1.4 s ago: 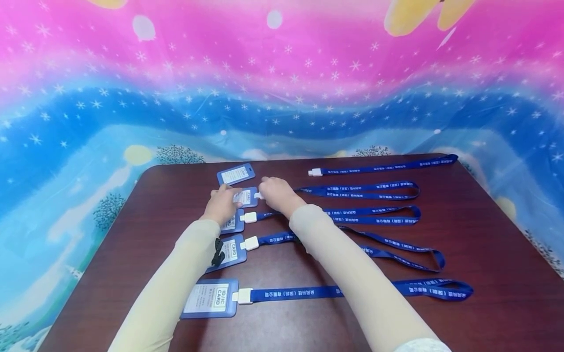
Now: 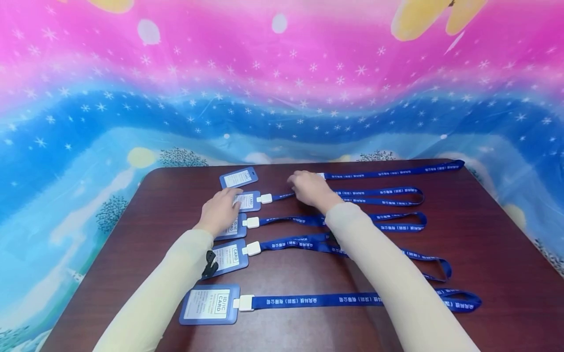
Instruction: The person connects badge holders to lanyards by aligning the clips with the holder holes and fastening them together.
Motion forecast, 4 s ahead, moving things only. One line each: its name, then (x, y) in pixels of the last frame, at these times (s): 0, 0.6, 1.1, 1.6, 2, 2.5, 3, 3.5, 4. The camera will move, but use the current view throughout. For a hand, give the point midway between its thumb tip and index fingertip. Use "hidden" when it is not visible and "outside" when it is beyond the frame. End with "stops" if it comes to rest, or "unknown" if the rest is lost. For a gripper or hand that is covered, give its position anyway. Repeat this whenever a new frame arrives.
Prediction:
blue badge holder: (238, 178) (238, 178) (238, 178) (238, 178) (241, 177) (245, 181) (247, 184) stops
blue lanyard with white clip: (390, 172) (390, 173) (384, 172) (376, 175) (375, 176) (374, 175) (368, 176) (352, 176) (339, 174)
left hand: (243, 197) (241, 199) (242, 198) (240, 191) (240, 180) (241, 180) (245, 185) stops
right hand: (292, 185) (320, 179) (319, 180) (310, 182) (309, 183) (309, 183) (301, 181) (284, 179) (272, 180)

